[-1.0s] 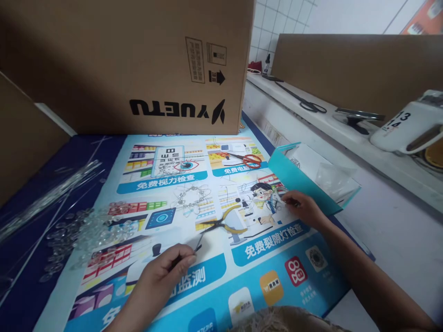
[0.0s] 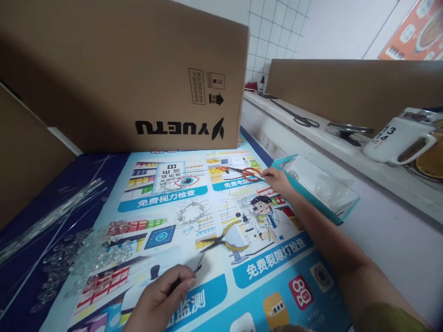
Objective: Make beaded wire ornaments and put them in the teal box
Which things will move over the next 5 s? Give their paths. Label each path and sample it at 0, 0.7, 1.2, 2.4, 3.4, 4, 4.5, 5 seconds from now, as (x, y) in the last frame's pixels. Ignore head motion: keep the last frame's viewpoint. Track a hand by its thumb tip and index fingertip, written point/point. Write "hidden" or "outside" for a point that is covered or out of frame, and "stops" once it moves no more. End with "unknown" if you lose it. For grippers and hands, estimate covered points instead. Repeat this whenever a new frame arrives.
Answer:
coil of silver wire: (258, 176) (266, 197) (265, 186) stops
bunch of short wire pieces: (201, 258) (201, 260) (203, 259) (203, 259) (203, 262) (187, 255) (195, 263) (202, 272)
left hand: (195, 276)/(191, 285) (196, 279)/(192, 286) (196, 279)/(193, 287) (196, 279)/(194, 287) (196, 278)/(194, 288) (188, 271)/(188, 276) (195, 273)/(197, 282) (200, 284)/(203, 290)
right hand: (266, 177)/(262, 176) (276, 198)/(271, 199) (262, 199)/(260, 200) (261, 204)/(262, 207) unknown

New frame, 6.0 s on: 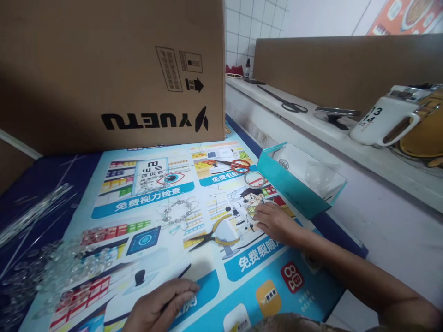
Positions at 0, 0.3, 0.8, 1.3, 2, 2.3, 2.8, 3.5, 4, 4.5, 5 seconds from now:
bunch of short wire pieces: hidden hidden hidden hidden hidden hidden hidden (182, 262) (177, 265) (178, 263) (190, 271)
left hand: (190, 294)/(197, 288) (189, 296)/(196, 289) (189, 296)/(197, 290) (189, 297)/(197, 291) (191, 297)/(197, 291) (190, 298)/(196, 292) (189, 298)/(197, 291) (191, 282)/(194, 286) (182, 277)/(187, 285) (182, 275)/(187, 280) (189, 284)/(192, 296)
right hand: (259, 224)/(254, 220) (272, 216)/(267, 219) (273, 207)/(269, 209) (276, 216)/(282, 221) (280, 214)/(281, 216) (274, 214)/(276, 217) (283, 204)/(282, 208) (260, 220)/(261, 224) (206, 270)/(207, 273) (207, 274)/(206, 278) (200, 282)/(199, 280)

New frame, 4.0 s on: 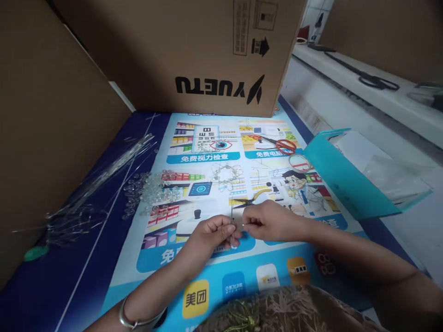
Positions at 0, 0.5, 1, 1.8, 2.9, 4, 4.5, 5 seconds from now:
bunch of short wire pieces: (232, 215) (232, 214) (239, 223) stops
left hand: (236, 225)/(237, 232) (235, 223)/(236, 229) (238, 233)/(238, 243) (241, 237)/(240, 241) stops
right hand: (254, 227)/(255, 229) (255, 230)/(253, 233) (247, 234)/(245, 233) (331, 221)/(323, 214) (309, 199)/(312, 203) (323, 185)/(319, 189) (316, 180)/(316, 182) (316, 173)/(316, 179)

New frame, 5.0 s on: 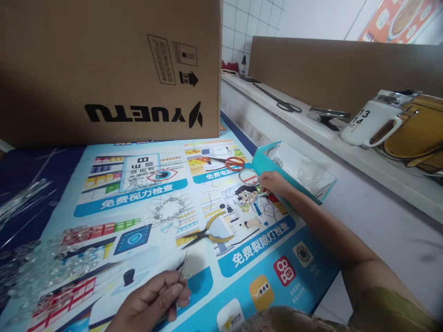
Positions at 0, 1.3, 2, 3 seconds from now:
right hand: (260, 183)/(262, 188) (276, 229)/(275, 232) (267, 217)/(269, 219) (206, 272)/(206, 272)

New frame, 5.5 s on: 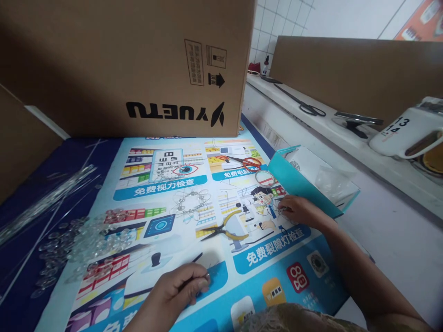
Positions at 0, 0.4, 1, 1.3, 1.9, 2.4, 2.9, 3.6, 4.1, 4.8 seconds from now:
bunch of short wire pieces: (210, 269) (216, 265) (218, 259) (216, 262) (215, 266) (215, 270) (214, 269) (213, 271) (214, 269) (201, 254)
left hand: (207, 276)/(210, 285) (212, 274)/(212, 284) (214, 272)/(215, 278) (213, 275)/(213, 281) (210, 275)/(211, 284) (209, 276)/(210, 284) (210, 277)/(210, 287) (209, 277)/(210, 289) (209, 277)/(211, 287) (202, 268)/(203, 275)
right hand: (285, 210)/(280, 209) (294, 206)/(288, 207) (292, 206)/(285, 203) (291, 220)/(295, 224) (291, 216)/(293, 218) (289, 206)/(288, 209) (294, 222)/(293, 224) (291, 216)/(293, 217) (292, 207)/(293, 209) (242, 246)/(243, 243)

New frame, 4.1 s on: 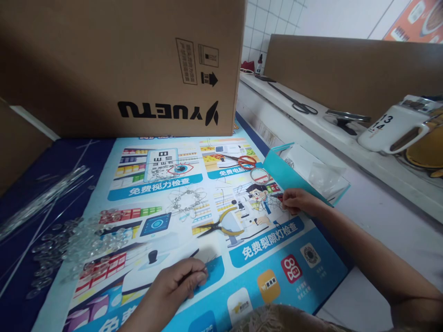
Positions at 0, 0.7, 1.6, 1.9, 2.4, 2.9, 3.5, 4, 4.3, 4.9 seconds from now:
thin black rod: (192, 255) (194, 253) (193, 253) (192, 255) (190, 255) (189, 255) (182, 257) (180, 259) (178, 260) (171, 263)
bunch of short wire pieces: (210, 263) (197, 249) (190, 243) (187, 243) (182, 232) (185, 241) (180, 237) (195, 231) (187, 231) (172, 194)
left hand: (205, 270)/(207, 279) (198, 262)/(200, 269) (189, 253)/(188, 264) (188, 253)/(188, 262) (182, 249)/(183, 256) (181, 250)/(182, 259) (176, 246)/(176, 241) (193, 246)/(196, 246) (180, 245)/(189, 238) (165, 226)/(171, 225)
right hand: (285, 202)/(286, 204) (237, 239)/(238, 237) (211, 251)/(211, 245) (214, 241)/(215, 236) (213, 235)/(216, 235) (200, 246)/(205, 244) (195, 238)/(191, 234) (200, 224)/(199, 229) (195, 220)/(193, 226) (181, 197)/(178, 197)

